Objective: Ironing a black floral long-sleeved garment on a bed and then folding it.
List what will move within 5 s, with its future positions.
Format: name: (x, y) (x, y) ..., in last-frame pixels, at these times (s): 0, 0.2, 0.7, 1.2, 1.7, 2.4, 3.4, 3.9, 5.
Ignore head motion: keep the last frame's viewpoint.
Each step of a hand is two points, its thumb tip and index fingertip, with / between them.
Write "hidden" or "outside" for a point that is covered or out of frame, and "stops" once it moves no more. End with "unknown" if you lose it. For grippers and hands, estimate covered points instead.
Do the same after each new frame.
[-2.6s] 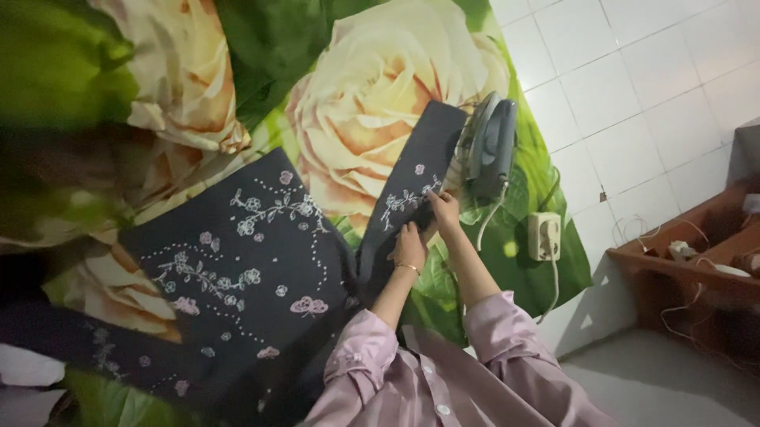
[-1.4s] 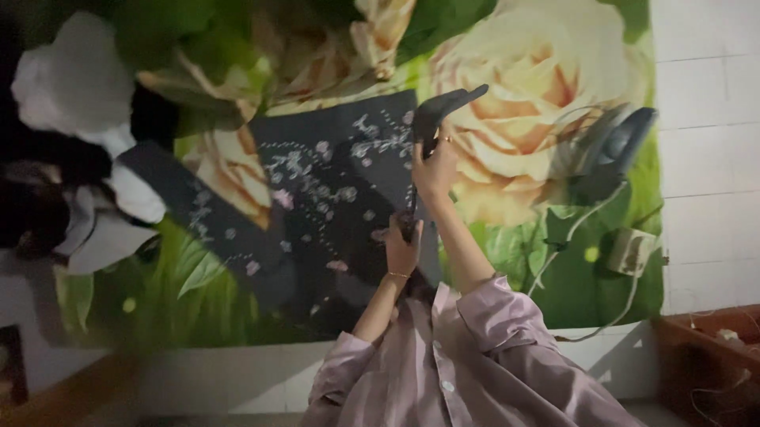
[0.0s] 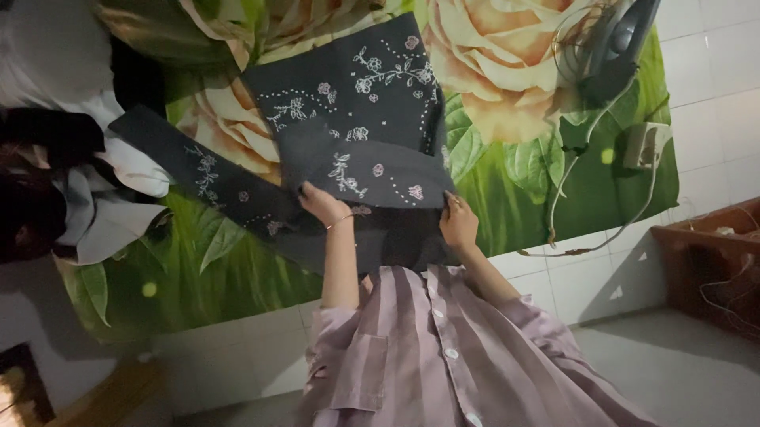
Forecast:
black floral long-sleeved garment: (356, 154) (353, 155) (344, 165) (344, 157) (343, 155) (343, 155) (342, 160) (339, 167) (323, 178)
left hand: (302, 182)/(298, 188) (277, 205)/(278, 213) (280, 216)/(284, 209) (319, 188)/(316, 189) (296, 190)/(314, 213) (303, 185)/(318, 207) (229, 235)/(238, 235) (233, 241)/(233, 242) (391, 219)/(370, 191)
right hand: (446, 207)/(446, 192) (440, 216)/(438, 201) (415, 226)/(408, 215) (385, 144)/(391, 129) (382, 115)/(385, 95) (363, 103)/(367, 94) (401, 232)/(406, 200) (393, 252)/(387, 221) (377, 186)/(372, 175)

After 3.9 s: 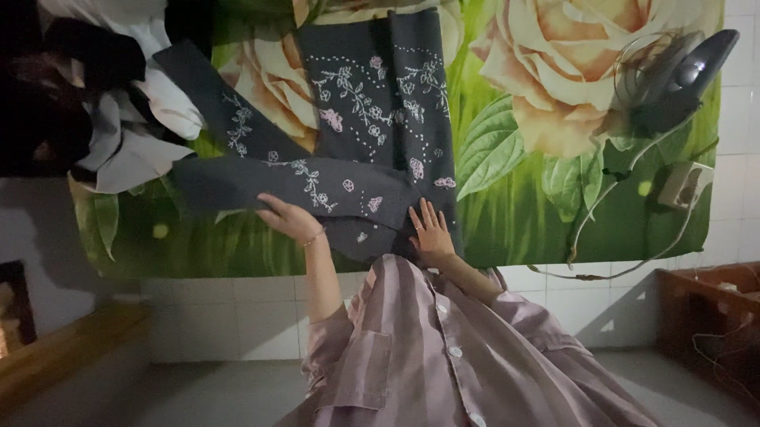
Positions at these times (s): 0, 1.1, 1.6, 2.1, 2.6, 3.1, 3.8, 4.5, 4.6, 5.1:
black floral long-sleeved garment: (375, 142) (368, 149) (369, 147) (374, 141) (371, 137) (368, 140) (368, 145) (366, 155) stops
left hand: (261, 197)/(257, 199) (427, 202)/(412, 170) (417, 165)/(413, 139) (408, 175)/(390, 185) (406, 185)/(381, 175) (402, 182)/(370, 169) (397, 204)/(385, 208) (373, 187)/(371, 192) (373, 185)/(370, 189) (373, 187)/(363, 172)
right hand: (410, 238)/(411, 206) (420, 166)/(417, 154) (469, 196)/(460, 175) (461, 70)/(470, 38) (431, 46)/(433, 43) (419, 90)/(437, 64) (427, 157)/(432, 155) (422, 238)/(419, 241) (418, 243)/(417, 245) (402, 243)/(401, 247)

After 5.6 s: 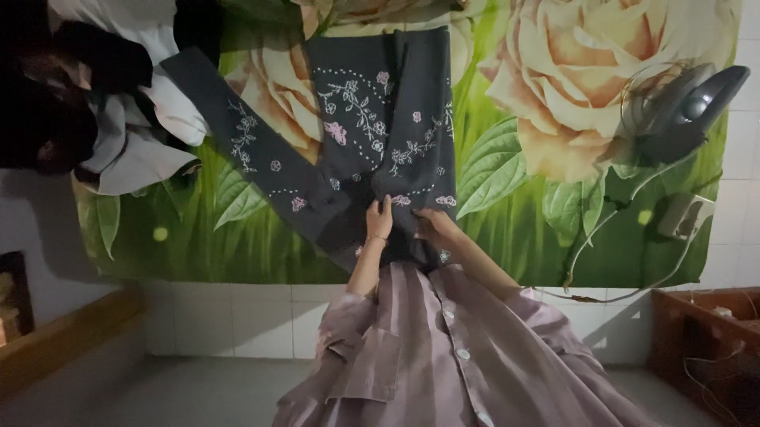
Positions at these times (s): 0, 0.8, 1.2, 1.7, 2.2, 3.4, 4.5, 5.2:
left hand: (390, 194)/(380, 197) (407, 228)/(391, 216) (405, 231)/(396, 223) (409, 215)/(407, 200) (421, 230)/(418, 221) (390, 190)/(379, 193) (391, 203)/(380, 212) (412, 223)/(371, 194)
right hand: (419, 207)/(417, 212) (416, 182)/(421, 185) (424, 167)/(428, 170) (427, 160)/(441, 154) (440, 94)/(441, 86) (421, 206)/(429, 198) (395, 241)/(413, 219) (414, 234)/(415, 236)

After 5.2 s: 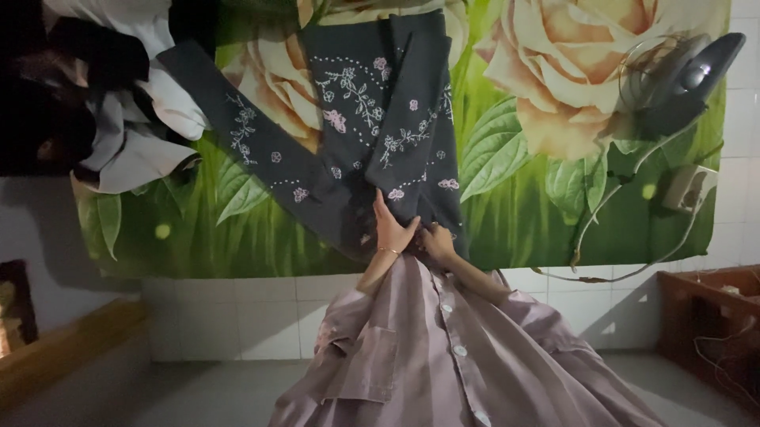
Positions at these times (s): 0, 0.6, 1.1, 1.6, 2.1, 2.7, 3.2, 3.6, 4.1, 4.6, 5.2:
black floral long-sleeved garment: (382, 142) (384, 139) (383, 143) (385, 135) (382, 141) (377, 143) (378, 140) (377, 140) (369, 133) stops
left hand: (418, 217)/(376, 189) (418, 213)/(377, 182) (417, 212)/(393, 182) (395, 153)/(366, 140) (342, 172)/(339, 180) (340, 182)/(344, 184) (315, 167)/(312, 169) (271, 171)/(289, 179) (363, 183)/(346, 186) (378, 159)/(352, 157) (357, 142)/(339, 121)
right hand: (421, 228)/(422, 230) (423, 160)/(417, 162) (421, 132)/(430, 130) (380, 135)/(390, 109) (400, 207)/(400, 191) (370, 205)/(372, 196) (371, 220)/(365, 199) (373, 217)/(367, 199) (383, 212)/(363, 208) (413, 184)/(413, 178) (423, 151)/(429, 153)

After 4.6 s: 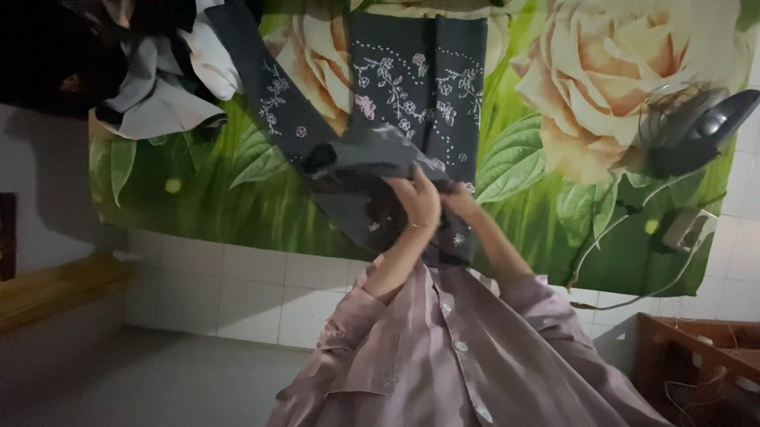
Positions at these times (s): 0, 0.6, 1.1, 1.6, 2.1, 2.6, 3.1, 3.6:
black floral long-sleeved garment: (406, 136) (409, 137) (403, 150) (408, 148) (406, 144) (407, 152) stops
left hand: (415, 164)/(388, 157) (394, 144)/(381, 120) (395, 139)/(387, 141) (444, 110)/(432, 97) (432, 88)/(408, 75) (430, 95)/(418, 77) (418, 173)/(399, 170) (413, 206)/(394, 214)
right hand: (435, 195)/(435, 189) (449, 164)/(454, 168) (444, 193)/(443, 198) (446, 181)/(443, 178) (443, 178)/(449, 173) (445, 188)/(453, 177) (443, 190)/(450, 181) (441, 217)/(454, 210)

